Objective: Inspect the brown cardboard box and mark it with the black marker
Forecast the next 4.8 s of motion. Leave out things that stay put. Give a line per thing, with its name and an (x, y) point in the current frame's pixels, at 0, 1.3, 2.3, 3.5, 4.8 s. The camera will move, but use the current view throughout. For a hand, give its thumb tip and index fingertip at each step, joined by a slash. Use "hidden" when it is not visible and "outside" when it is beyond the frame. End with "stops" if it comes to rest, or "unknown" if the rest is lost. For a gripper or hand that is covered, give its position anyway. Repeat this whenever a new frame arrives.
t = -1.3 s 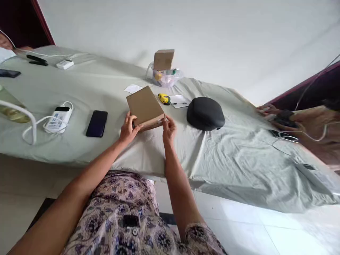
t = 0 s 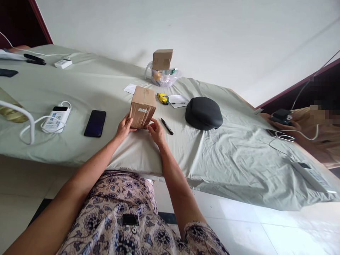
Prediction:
large brown cardboard box: (142, 108) (140, 107) (143, 108) (140, 117) (133, 107)
left hand: (134, 117)/(132, 112) (141, 124)/(122, 109) (130, 117)/(125, 105) (128, 115)/(118, 107) (126, 115)/(111, 106)
right hand: (146, 125)/(148, 120) (135, 131)/(137, 130) (165, 120)/(165, 119) (159, 120)/(160, 115) (146, 126)/(149, 117)

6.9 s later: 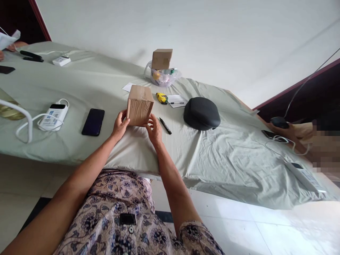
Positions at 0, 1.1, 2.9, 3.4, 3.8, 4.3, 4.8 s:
left hand: (130, 118)/(128, 111) (135, 121)/(133, 115) (131, 118)/(118, 103) (128, 117)/(120, 102) (127, 115)/(122, 103) (119, 109)/(126, 109) (117, 107)/(127, 109)
right hand: (144, 123)/(149, 113) (149, 121)/(147, 119) (132, 129)/(132, 124) (148, 121)/(152, 115) (166, 116)/(165, 116) (166, 117)/(162, 119) (164, 117)/(161, 116)

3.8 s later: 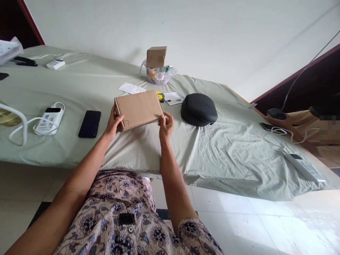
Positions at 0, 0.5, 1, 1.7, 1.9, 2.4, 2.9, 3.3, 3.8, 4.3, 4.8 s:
large brown cardboard box: (139, 110) (137, 108) (137, 108) (135, 106) (138, 108) (140, 108) (135, 106) (133, 108) (133, 110) (132, 111) (126, 111)
left hand: (123, 115)/(118, 104) (115, 110)/(122, 109) (113, 108)/(123, 109) (114, 114)/(116, 101) (131, 121)/(117, 103) (135, 121)/(118, 107) (126, 116)/(113, 105) (127, 118)/(109, 105) (126, 120)/(112, 108) (115, 111)/(108, 115) (113, 110)/(105, 111)
right hand: (162, 115)/(161, 114) (162, 115)/(159, 118) (161, 115)/(158, 114) (149, 119)/(152, 123) (149, 118)/(154, 121) (140, 121)/(156, 115) (148, 120)/(151, 120) (142, 122)/(149, 123) (156, 117)/(152, 122) (150, 119)/(149, 119) (138, 127)/(140, 126)

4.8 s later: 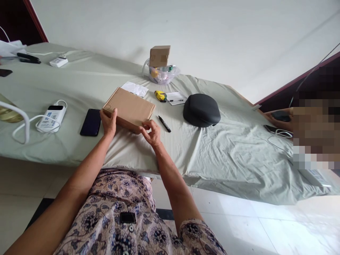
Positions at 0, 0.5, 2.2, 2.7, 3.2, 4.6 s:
large brown cardboard box: (129, 110) (133, 112) (139, 113) (137, 112) (134, 107) (138, 106)
left hand: (115, 108)/(107, 110) (117, 110)/(111, 108) (115, 109)/(116, 108) (115, 108)/(115, 108) (117, 109)/(114, 108) (119, 111)/(118, 112)
right hand: (139, 126)/(142, 125) (157, 117)/(161, 111) unknown

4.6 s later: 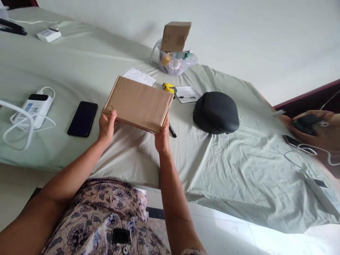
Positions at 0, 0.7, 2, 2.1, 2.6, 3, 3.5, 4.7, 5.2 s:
large brown cardboard box: (139, 105) (143, 102) (127, 90) (129, 92) (134, 98) (136, 97) (137, 98) (134, 95) (133, 95)
black marker: (172, 130) (172, 130) (172, 130) (172, 130) (172, 130) (172, 130) (172, 130) (167, 116) (161, 125)
left hand: (113, 111)/(113, 109) (116, 98)/(118, 100) (118, 102)/(110, 100) (119, 103)/(111, 100) (123, 107)/(114, 104) (125, 108)/(115, 103) (127, 110)/(116, 101) (126, 107)/(114, 95) (125, 107)/(112, 94)

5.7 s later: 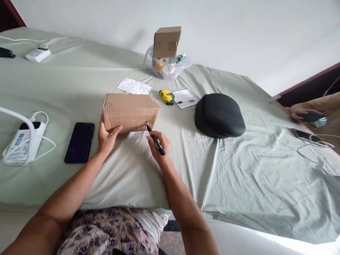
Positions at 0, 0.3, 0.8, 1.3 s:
black marker: (156, 140) (155, 142) (153, 145) (167, 131)
left hand: (123, 126)/(108, 114) (122, 126)/(108, 113) (122, 125)/(108, 114) (113, 126)/(98, 109)
right hand: (148, 136)/(148, 135) (147, 136)/(148, 138) (146, 141)/(145, 141) (157, 132)/(164, 125)

